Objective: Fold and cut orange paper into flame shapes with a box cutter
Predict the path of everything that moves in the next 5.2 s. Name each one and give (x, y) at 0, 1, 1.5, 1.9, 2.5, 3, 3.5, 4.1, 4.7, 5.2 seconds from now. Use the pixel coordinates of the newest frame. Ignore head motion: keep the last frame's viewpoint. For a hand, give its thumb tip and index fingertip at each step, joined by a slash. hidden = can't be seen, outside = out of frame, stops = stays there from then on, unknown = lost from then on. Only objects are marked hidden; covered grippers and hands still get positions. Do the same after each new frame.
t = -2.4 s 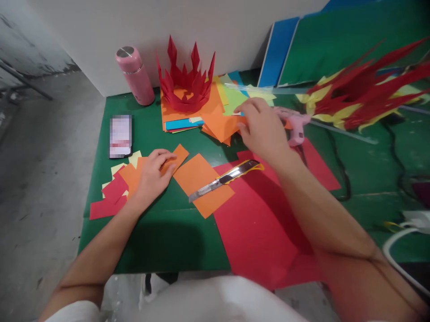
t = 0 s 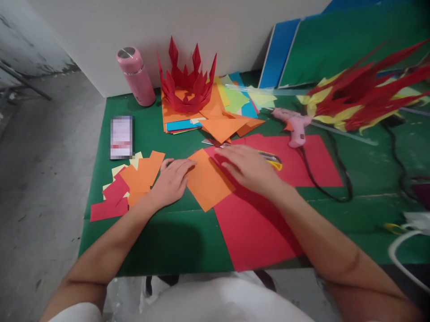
orange rectangular paper sheet: (208, 180) (208, 178) (204, 173) (205, 178) (203, 170) (206, 168) (204, 171) (207, 157) (211, 156) (217, 160)
left hand: (186, 174)/(196, 165) (186, 167)/(179, 149) (187, 168)/(180, 152) (174, 163)/(179, 161) (189, 168)/(191, 157) (191, 176)/(185, 143) (191, 170)/(191, 155) (189, 170)/(193, 157) (190, 169)/(189, 168) (201, 177)/(192, 164)
right hand: (223, 162)/(214, 152) (216, 162)/(217, 149) (218, 160)/(222, 146) (215, 163)/(220, 145) (217, 162)/(214, 156) (210, 182)/(203, 185) (212, 188)/(199, 193) (213, 174)/(205, 175) (215, 166)/(228, 162) (209, 175)/(207, 164)

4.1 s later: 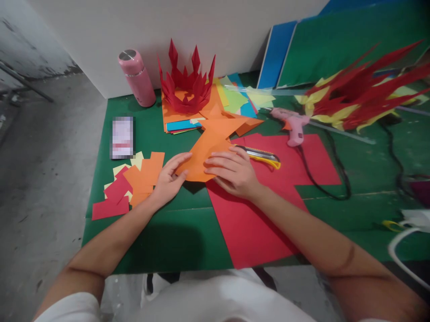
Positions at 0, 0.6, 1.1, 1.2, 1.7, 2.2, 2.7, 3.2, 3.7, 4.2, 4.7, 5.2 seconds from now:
orange rectangular paper sheet: (206, 157) (210, 155) (216, 159) (216, 160) (215, 161) (214, 161) (215, 161) (214, 160) (215, 159) (216, 159) (204, 152) (209, 148)
left hand: (189, 169)/(193, 156) (190, 168)/(189, 167) (201, 176)/(192, 163) (204, 177)/(195, 166) (203, 177)/(196, 171) (201, 176)/(195, 172) (201, 173)/(191, 172) (201, 174)/(199, 171) (200, 176)/(202, 168) (201, 175)/(202, 168) (193, 166)/(192, 160) (199, 172)/(196, 162)
right hand: (213, 173)/(205, 174) (214, 165)/(227, 161) (208, 174)/(206, 163) (209, 171)/(208, 160) (209, 169)/(210, 164) (208, 170)/(210, 164) (209, 168)/(210, 160) (209, 168)/(211, 163) (209, 166)/(210, 161) (209, 166)/(211, 160) (203, 179)/(206, 182) (201, 188)/(199, 190)

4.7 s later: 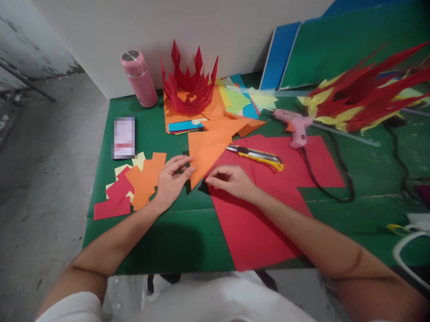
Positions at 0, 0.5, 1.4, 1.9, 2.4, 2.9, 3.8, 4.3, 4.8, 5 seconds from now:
orange rectangular paper sheet: (206, 153) (211, 149) (210, 147) (207, 146) (202, 146) (205, 145) (220, 150) (221, 153) (217, 154) (217, 155)
left hand: (194, 167)/(193, 160) (201, 173)/(198, 163) (205, 174)/(197, 156) (205, 175)/(195, 155) (202, 172)/(193, 154) (203, 174)/(194, 156) (207, 180)/(206, 162) (206, 181)/(207, 163) (204, 180)/(203, 161) (203, 180)/(203, 161)
right hand: (205, 180)/(208, 183) (203, 189)/(201, 191) (203, 180)/(208, 188) (203, 182)/(210, 189) (203, 183)/(209, 189) (202, 184)/(210, 190) (208, 176)/(203, 168) (207, 178)/(202, 169) (230, 149)/(237, 158) (237, 143)/(241, 152)

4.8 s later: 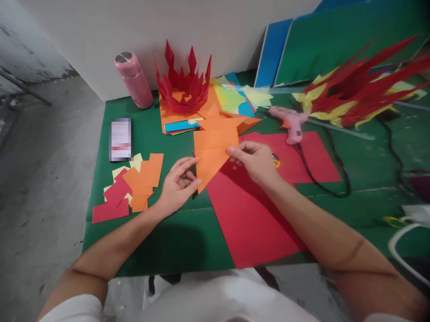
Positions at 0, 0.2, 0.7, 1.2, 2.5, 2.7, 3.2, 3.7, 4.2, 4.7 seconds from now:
orange rectangular paper sheet: (213, 153) (213, 154) (208, 165) (207, 165) (207, 164) (207, 165) (208, 164) (207, 164) (207, 166) (196, 177)
left hand: (201, 180)/(200, 160) (201, 180)/(200, 160) (200, 185)/(203, 169) (199, 184)/(206, 185) (192, 195)/(202, 202) (192, 195)/(202, 202) (199, 192)/(207, 195) (206, 196)/(208, 192) (206, 195)/(200, 169) (178, 166)/(187, 170)
right hand: (226, 148)/(233, 157) (233, 142)/(237, 151) (209, 179)/(203, 176) (208, 177)/(199, 174) (203, 182)/(202, 175) (217, 167)/(218, 164) (232, 152)/(224, 151) (215, 162)/(211, 147) (223, 152)/(216, 151) (215, 188)/(205, 191)

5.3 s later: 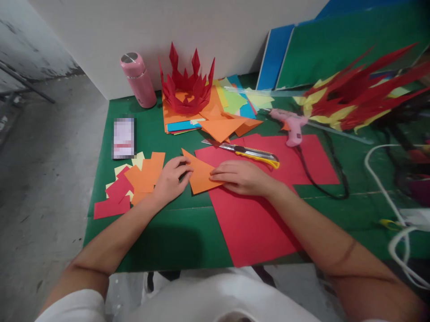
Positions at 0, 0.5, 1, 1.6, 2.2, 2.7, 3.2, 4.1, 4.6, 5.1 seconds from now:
left hand: (191, 170)/(194, 171) (189, 166)/(196, 168) (194, 171)/(198, 165) (196, 172)/(200, 170) (194, 171)/(201, 169) (189, 170)/(202, 168) (191, 170)/(201, 168) (191, 171)/(205, 170) stops
right hand: (220, 181)/(209, 182) (215, 174)/(213, 176) (209, 167)/(212, 168) (209, 165)/(213, 166) (209, 165)/(213, 166) (209, 164)/(212, 166) (208, 164)/(213, 166) (209, 163)/(214, 163) (213, 163)/(213, 165) (218, 175)/(211, 178)

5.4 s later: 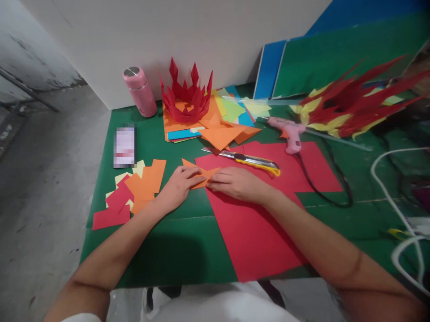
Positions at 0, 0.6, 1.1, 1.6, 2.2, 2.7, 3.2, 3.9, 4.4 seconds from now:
left hand: (194, 178)/(206, 179) (194, 179)/(204, 181) (197, 181)/(206, 180) (201, 184)/(203, 180) (196, 183)/(202, 171) (197, 183)/(202, 175) (190, 177)/(201, 174) stops
right hand: (214, 187)/(206, 188) (199, 197)/(191, 191) (212, 189)/(206, 189) (236, 168)/(237, 172) (237, 163)/(228, 156) (234, 168)/(222, 167) (231, 169)/(220, 169) (232, 169)/(220, 170) (233, 165)/(222, 167)

